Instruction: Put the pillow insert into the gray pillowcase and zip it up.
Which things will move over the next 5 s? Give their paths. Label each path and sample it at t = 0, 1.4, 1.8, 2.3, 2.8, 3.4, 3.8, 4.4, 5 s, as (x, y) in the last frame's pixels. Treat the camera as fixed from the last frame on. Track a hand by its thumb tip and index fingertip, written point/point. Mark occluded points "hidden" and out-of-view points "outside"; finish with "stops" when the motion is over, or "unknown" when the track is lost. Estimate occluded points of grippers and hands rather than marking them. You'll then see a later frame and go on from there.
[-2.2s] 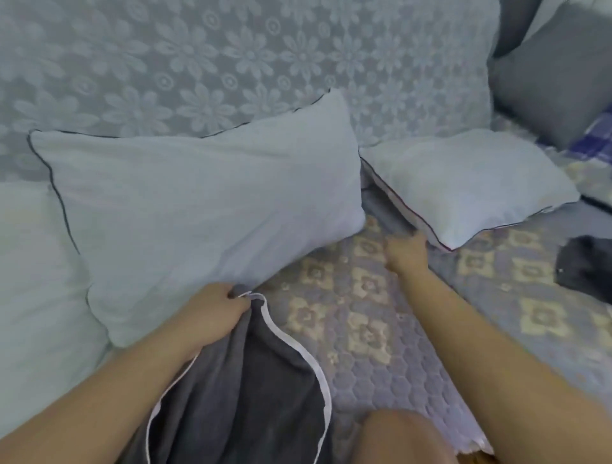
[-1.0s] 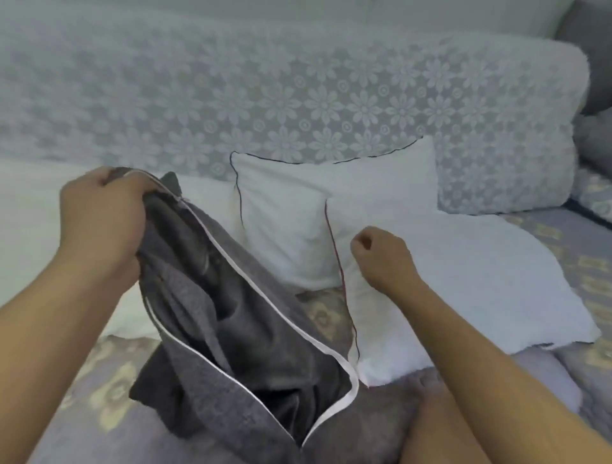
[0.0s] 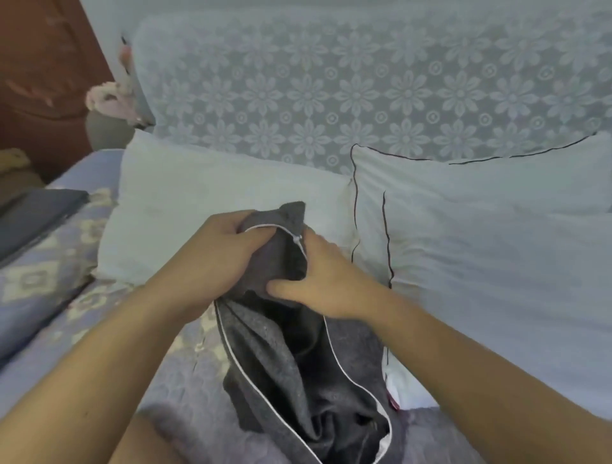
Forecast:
gray zippered pillowcase: (301, 349) (271, 325) (279, 331) (290, 369) (288, 366) (294, 382) (296, 378) (295, 385) (299, 385)
left hand: (275, 229)/(292, 233) (281, 284)/(278, 269) (263, 271)/(281, 271) (288, 326)/(309, 321) (279, 376)/(286, 323) (290, 379)/(293, 355) (307, 395)/(304, 358) (309, 398)/(310, 371) (311, 381)/(308, 378)
right hand: (273, 282)/(284, 234) (324, 243)/(312, 245) (297, 254)/(293, 257) (323, 311)/(320, 279) (287, 404)/(283, 347) (308, 402)/(310, 410) (319, 384)/(319, 379) (322, 395)/(323, 386) (393, 399)/(390, 340)

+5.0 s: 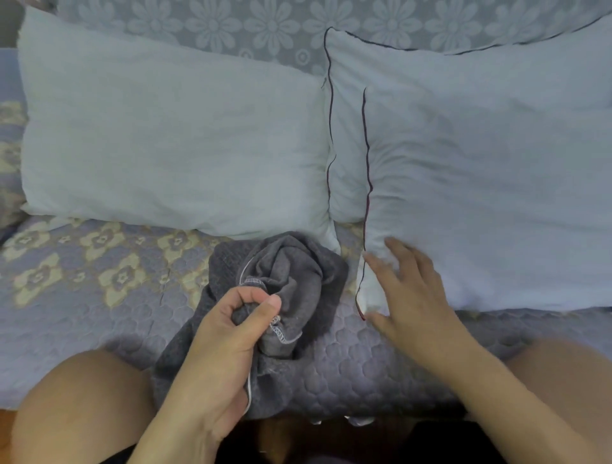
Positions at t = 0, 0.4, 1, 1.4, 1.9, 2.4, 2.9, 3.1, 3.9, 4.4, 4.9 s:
gray zippered pillowcase: (268, 306) (267, 298) (254, 310) (239, 307) (252, 308) (295, 294) (305, 293) (315, 280) (342, 275) outside outside
white pillow insert with red piping: (497, 206) (498, 179) (446, 219) (448, 221) (445, 219) (440, 225) (443, 225) (441, 221) (519, 230) outside outside
left hand: (281, 302)/(278, 299) (301, 297)/(279, 255) (262, 278)/(243, 258) (285, 273)/(279, 253) (325, 282)/(292, 220) (275, 266)/(272, 250) (300, 293)/(295, 263) (291, 291)/(302, 268) (339, 229)/(333, 188) unknown
right hand: (369, 312)/(367, 256) (411, 240)/(408, 210) (336, 269)/(327, 243) (335, 288)/(315, 274) (303, 311)/(294, 265) (346, 284)/(327, 256) (381, 278)/(362, 244) (404, 260)/(393, 233) (333, 146)/(352, 169) unknown

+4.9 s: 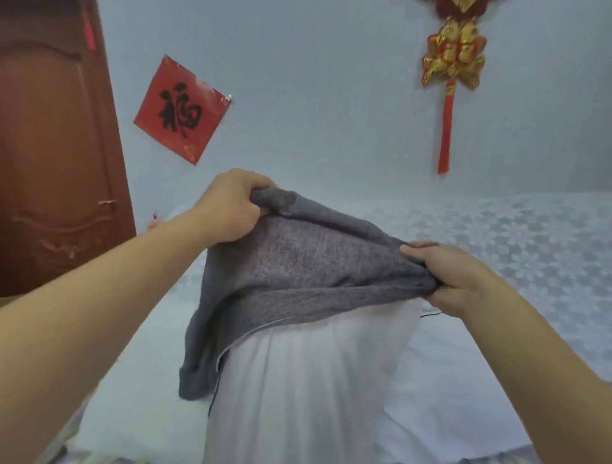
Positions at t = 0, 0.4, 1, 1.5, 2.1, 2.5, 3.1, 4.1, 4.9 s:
gray zippered pillowcase: (292, 273) (288, 327) (285, 307) (284, 289) (256, 326) (263, 348) (306, 395) (292, 388) (292, 392)
white pillow insert with red piping: (311, 349) (306, 387) (284, 400) (286, 385) (288, 417) (279, 422) outside stops
left hand: (260, 209)/(279, 203) (267, 279)/(283, 268) (247, 388)/(237, 359) (222, 331)/(218, 335) (257, 429)/(248, 439) outside/(305, 453) (274, 402)/(246, 364) (264, 405)/(262, 402) (281, 411)/(275, 409)
right hand: (398, 251)/(392, 250) (395, 288)/(390, 284) (381, 302)/(383, 304) (373, 281)/(381, 284) (357, 291)/(355, 283) (359, 301)/(357, 298) (403, 380)/(393, 375) (341, 343)/(337, 357) (300, 346)/(322, 359)

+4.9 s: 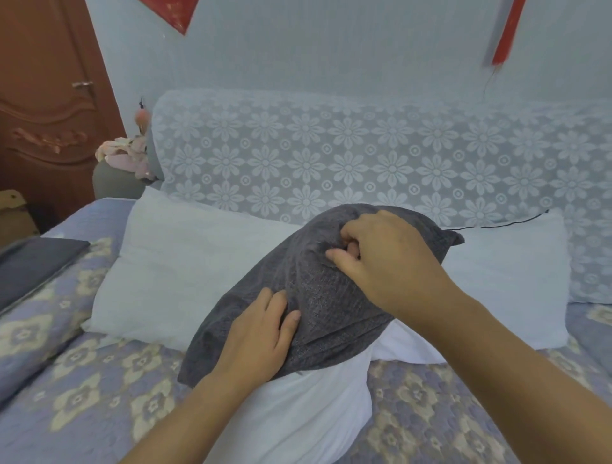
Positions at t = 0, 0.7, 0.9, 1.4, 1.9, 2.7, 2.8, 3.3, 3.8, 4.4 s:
gray zippered pillowcase: (311, 292) (322, 291) (323, 289) (305, 266) (249, 239) (186, 227) (183, 220) (184, 236) (226, 274) (277, 317)
white pillow insert with red piping: (296, 378) (303, 371) (305, 371) (295, 355) (293, 323) (272, 301) (273, 297) (270, 305) (271, 312) (291, 355)
left hand: (296, 310)/(289, 308) (303, 308)/(297, 298) (296, 307)/(292, 296) (261, 291)/(253, 281) (228, 313)/(233, 284) (244, 183)/(254, 175) (244, 174)/(263, 168) (255, 221)/(242, 200) (243, 179)/(234, 150) (309, 327)/(294, 285)
right hand: (325, 243)/(353, 258) (364, 199)/(374, 219) (398, 126)/(382, 132) (363, 212)/(375, 192) (333, 219)/(340, 219) (291, 251)/(273, 202) (301, 252)/(257, 210) (271, 254)/(252, 212) (284, 218)/(267, 228) (325, 222)/(313, 239)

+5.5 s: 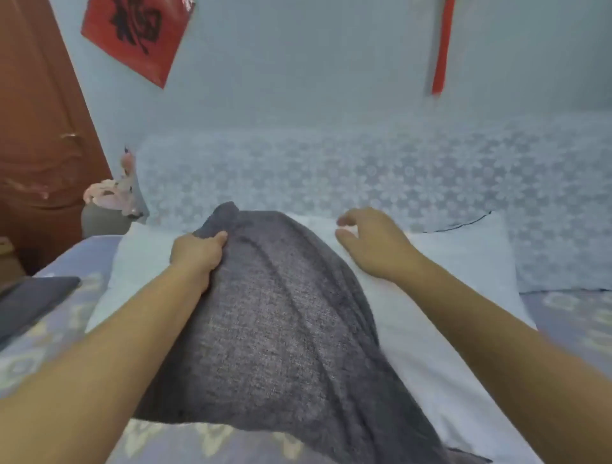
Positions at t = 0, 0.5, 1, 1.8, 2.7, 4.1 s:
gray zippered pillowcase: (273, 335) (243, 422) (243, 421) (271, 408) (290, 408) (180, 395)
white pillow insert with red piping: (382, 335) (338, 389) (334, 383) (337, 382) (352, 368) (291, 385)
left hand: (229, 230)/(214, 241) (191, 409)/(163, 407) (190, 370)/(173, 390) outside (217, 390)/(210, 404) (207, 386)/(202, 355)
right hand: (340, 227)/(341, 221) (354, 408)/(353, 403) (335, 439)/(338, 455) outside outside/(356, 441) outside/(230, 441)

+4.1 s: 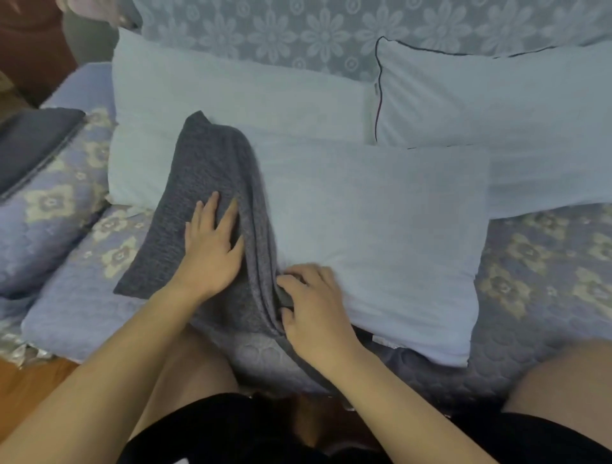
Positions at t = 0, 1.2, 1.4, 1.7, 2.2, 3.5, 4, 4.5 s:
gray zippered pillowcase: (215, 234) (194, 236) (192, 242) (196, 248) (206, 249) (263, 291) (296, 301) (269, 302)
white pillow insert with red piping: (339, 234) (331, 233) (331, 233) (331, 233) (330, 231) (349, 183) (343, 168) (301, 202)
left hand: (244, 228)/(234, 197) (258, 289)/(269, 288) (271, 322)/(260, 326) (293, 333)/(293, 326) (316, 338)/(310, 338) (341, 250)/(350, 245) (427, 256)/(469, 227) (316, 288)/(315, 291)
right hand: (287, 308)/(274, 280) (332, 280)/(320, 275) (348, 272)/(343, 257) (356, 278)/(350, 261) (428, 258)/(429, 253) (362, 311)/(362, 314) (374, 308)/(363, 303) (379, 301)/(370, 293)

